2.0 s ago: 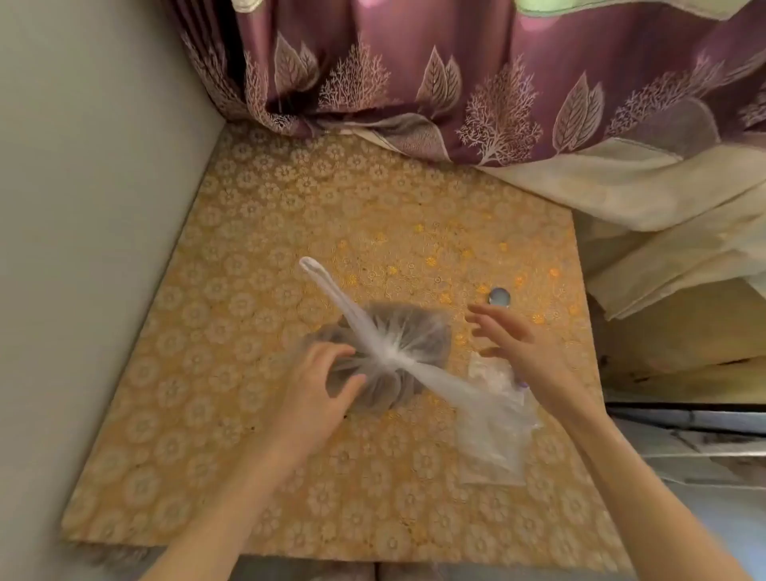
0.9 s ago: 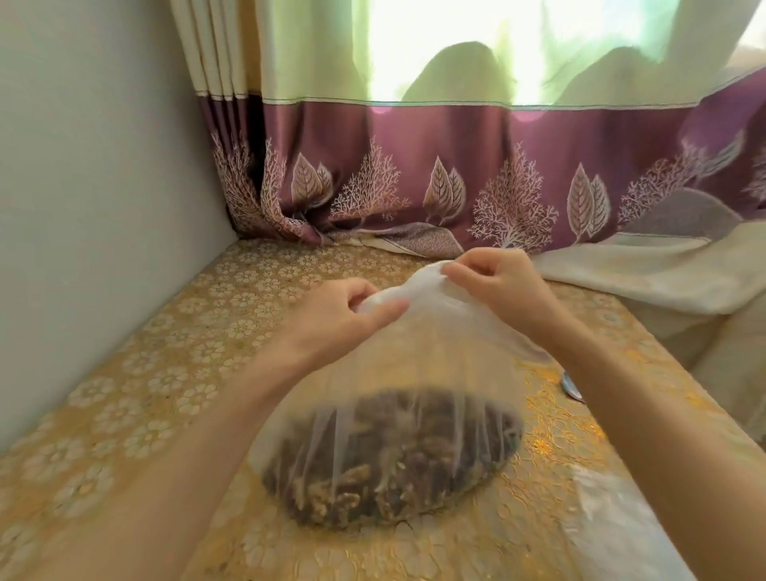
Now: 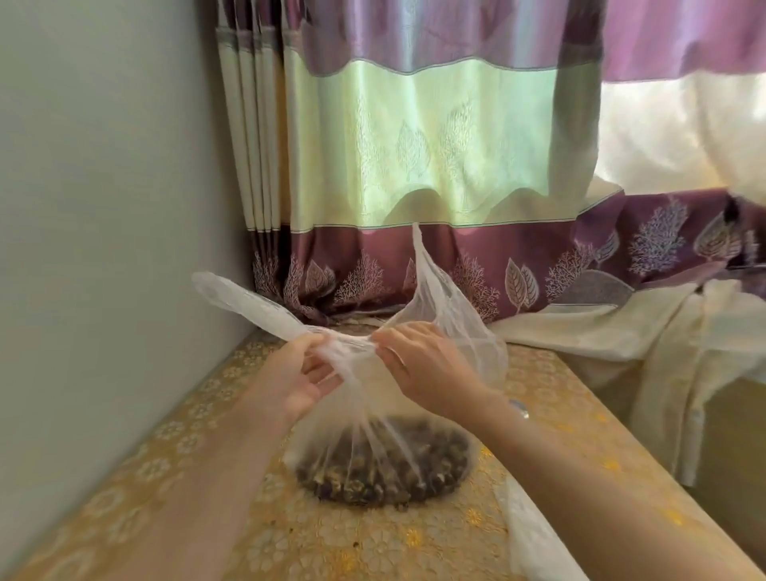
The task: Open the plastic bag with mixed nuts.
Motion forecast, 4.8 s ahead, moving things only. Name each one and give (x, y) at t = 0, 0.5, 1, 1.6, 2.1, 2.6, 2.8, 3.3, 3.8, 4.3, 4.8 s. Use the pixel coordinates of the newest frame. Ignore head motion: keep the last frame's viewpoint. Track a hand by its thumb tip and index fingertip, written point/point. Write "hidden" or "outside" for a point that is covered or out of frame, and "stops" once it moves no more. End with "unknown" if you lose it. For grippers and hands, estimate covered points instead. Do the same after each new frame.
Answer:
large plastic bag of mixed nuts: (383, 431) (367, 445) (367, 461) (381, 457) (374, 486) (376, 490) (371, 491) (366, 493) (376, 489) stops
left hand: (329, 339)/(332, 338) (277, 377)/(290, 371) (287, 396)/(258, 365) (283, 437)/(303, 422) (267, 452)/(266, 445) (311, 480)/(331, 439) (312, 498)/(323, 459) (296, 520)/(294, 535) (307, 525)/(312, 528) (265, 506)/(283, 490) (319, 463)/(309, 416)
right hand: (378, 344)/(378, 348) (424, 422)/(410, 394) (402, 459)/(426, 409) (465, 381)/(451, 384) (464, 421)/(463, 420) (429, 469)/(418, 442) (439, 499)/(434, 496) (430, 513)/(439, 513) (453, 483)/(471, 511) (476, 474)/(462, 470) (441, 461)/(439, 429)

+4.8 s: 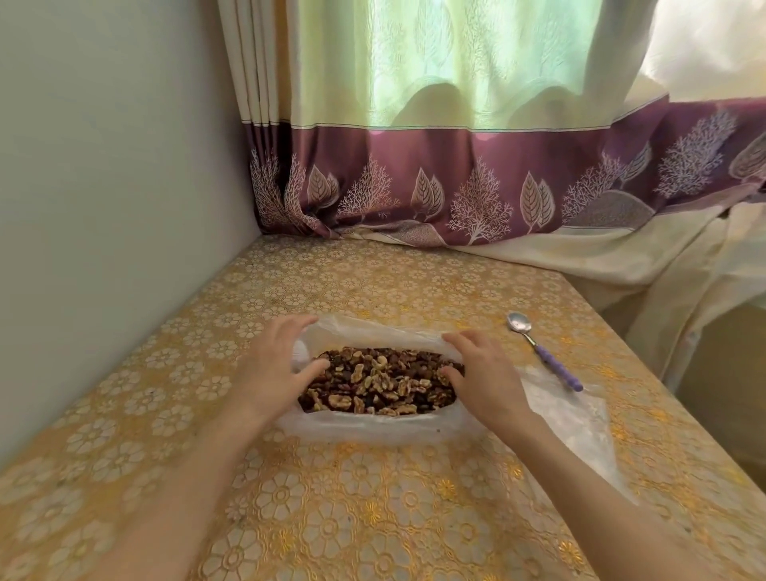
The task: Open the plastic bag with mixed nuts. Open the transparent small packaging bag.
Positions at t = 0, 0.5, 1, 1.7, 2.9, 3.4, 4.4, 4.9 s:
large plastic bag of mixed nuts: (377, 381) (380, 374) (380, 371) (388, 341) stops
small transparent zip bag: (574, 431) (574, 431) (574, 431) (574, 431) (526, 366) (367, 333) (399, 344) (405, 351)
left hand: (327, 353)/(316, 311) (299, 340)/(310, 332) (337, 328)/(343, 318) (340, 300)/(339, 318) (295, 348)/(288, 332) (347, 330)/(359, 335) (391, 353)/(392, 345) (400, 362)/(398, 336)
right hand: (445, 359)/(445, 330) (449, 331)/(440, 338) (429, 333)/(437, 336) (435, 301)/(433, 308) (519, 332)/(520, 323) (377, 352)/(369, 339) (385, 341)/(373, 337) (398, 341)/(384, 347)

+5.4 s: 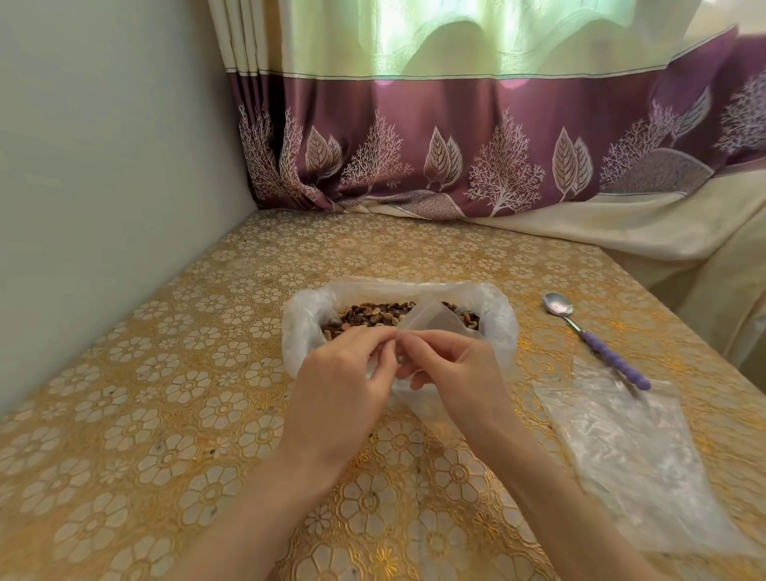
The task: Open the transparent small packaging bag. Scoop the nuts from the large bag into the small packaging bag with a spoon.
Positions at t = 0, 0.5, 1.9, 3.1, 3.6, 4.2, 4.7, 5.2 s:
small transparent zip bag: (429, 341) (423, 343) (395, 311) (376, 318) (367, 325) (387, 338) (384, 328) (384, 323)
metal spoon with purple handle: (590, 339) (590, 339) (590, 339) (590, 339) (590, 339) (590, 339) (590, 339) (606, 338)
left hand: (392, 344)/(403, 328) (388, 337)/(400, 341) (343, 311)/(335, 287) (303, 283)/(317, 309) (360, 311)/(331, 265) (401, 371)/(402, 316) (389, 343)/(382, 304) (388, 336)/(377, 302)
right hand: (401, 338)/(383, 341) (395, 339)/(378, 350) (433, 319)/(422, 322) (429, 322)/(418, 313) (414, 332)/(413, 303) (408, 340)/(404, 310) (568, 315)/(561, 313) (616, 345)/(626, 349)

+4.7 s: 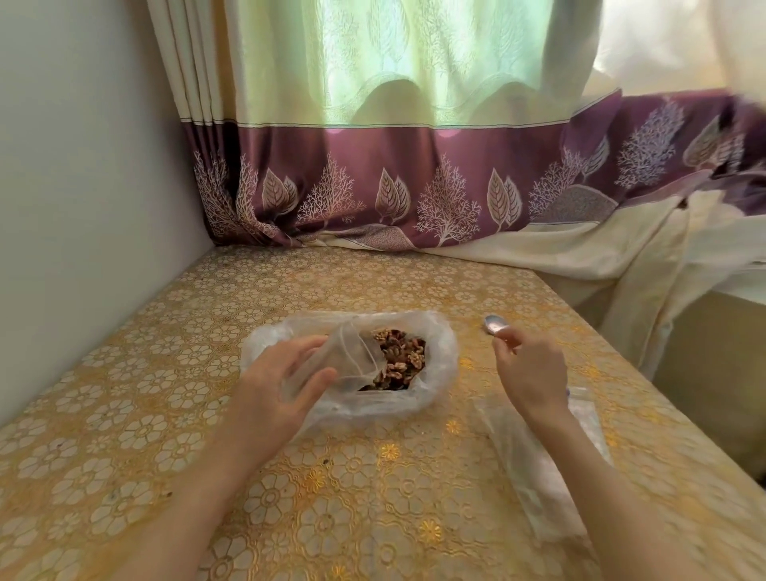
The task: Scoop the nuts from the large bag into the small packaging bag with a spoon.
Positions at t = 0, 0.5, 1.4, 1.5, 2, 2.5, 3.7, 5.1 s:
small transparent zip bag: (335, 359) (337, 355) (245, 338) (243, 342) (266, 358) (267, 362) (241, 360) (254, 369)
metal spoon with purple handle: (503, 335) (538, 353) (435, 307) (426, 307) (379, 318) (376, 325) (238, 295) (344, 320)
left hand: (338, 374)/(331, 338) (337, 367)/(326, 337) (253, 339)/(257, 320) (250, 343)/(254, 328) (269, 357)/(267, 334) (269, 362)/(263, 337) (251, 340)/(238, 319) (269, 351)/(255, 332)
right hand: (499, 336)/(494, 334) (543, 359)/(552, 361) (474, 289)/(456, 307) (467, 288)/(451, 305) (425, 305)/(407, 329) (421, 314)/(401, 336) (371, 287)/(353, 291) (419, 315)/(394, 326)

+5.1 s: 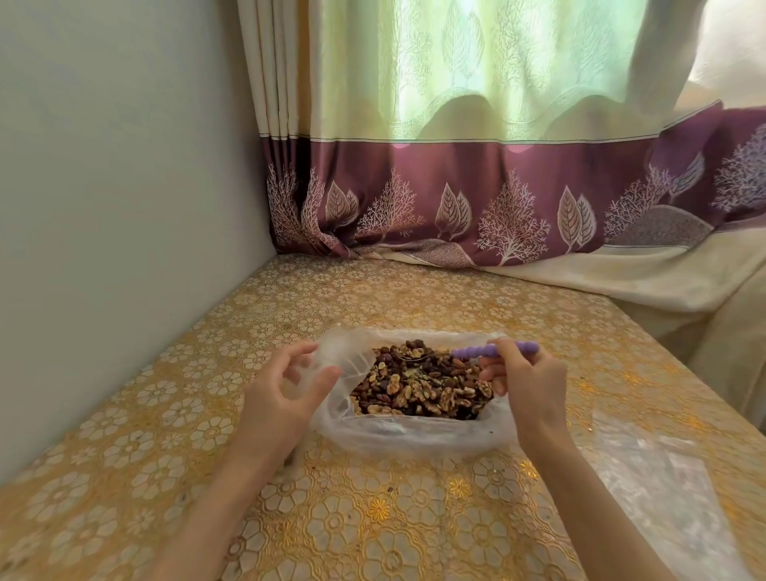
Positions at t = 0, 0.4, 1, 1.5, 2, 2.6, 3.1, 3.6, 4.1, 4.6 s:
small transparent zip bag: (323, 383) (319, 384) (308, 382) (304, 371) (311, 381) (306, 381) (314, 391) (307, 385) (297, 356) (303, 373)
metal spoon with purple handle: (469, 352) (424, 335) (438, 316) (453, 349) (437, 355) (462, 342) (411, 318) (408, 306) (460, 338) (440, 348)
left hand: (340, 366)/(324, 344) (338, 369)/(324, 346) (315, 343)/(303, 334) (302, 338)/(294, 326) (313, 349)/(305, 331) (317, 349)/(307, 332) (329, 347)/(315, 339) (309, 344)/(301, 331) (293, 318)/(297, 318) (311, 336)/(309, 329)
right hand: (495, 340)/(469, 350) (457, 318)/(441, 339) (477, 307)/(459, 318) (466, 328)/(452, 349) (454, 345)/(437, 359) (485, 335)/(471, 343) (444, 296)/(426, 321) (447, 294)/(429, 297) (480, 313)/(465, 335) (463, 335)/(448, 347)

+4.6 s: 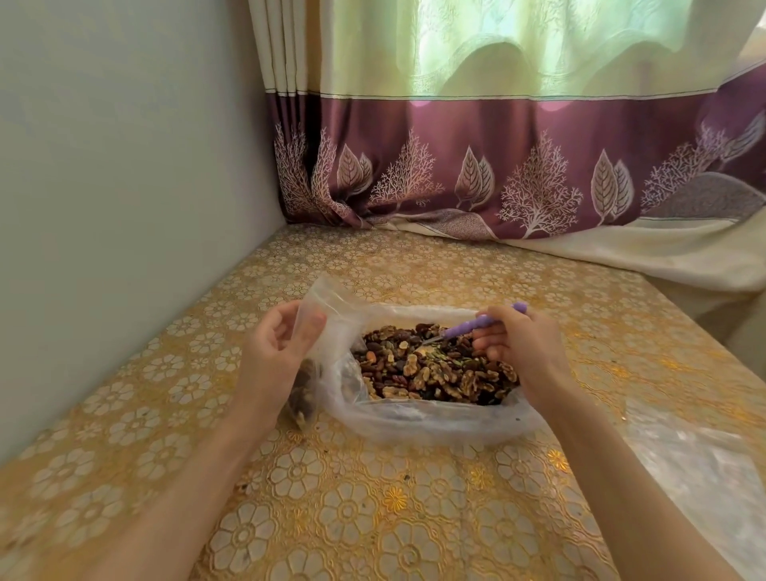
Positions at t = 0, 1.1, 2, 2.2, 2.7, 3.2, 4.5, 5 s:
small transparent zip bag: (314, 353) (311, 358) (298, 346) (298, 348) (315, 360) (323, 361) (308, 350) (311, 353)
metal spoon with purple handle: (462, 328) (391, 297) (490, 309) (484, 319) (470, 335) (477, 307) (463, 290) (441, 331)
left hand: (322, 314)/(320, 305) (327, 319)/(314, 303) (290, 297)/(291, 298) (298, 298)/(290, 300) (334, 321)/(320, 311) (343, 330)/(322, 317) (312, 311)/(297, 298) (314, 315)/(298, 299)
right hand: (487, 314)/(472, 327) (426, 282)/(407, 286) (516, 284)/(496, 305) (507, 298)/(487, 320) (499, 318)/(480, 331) (515, 287)/(498, 300) (502, 263)/(476, 287) (467, 320)/(443, 330)

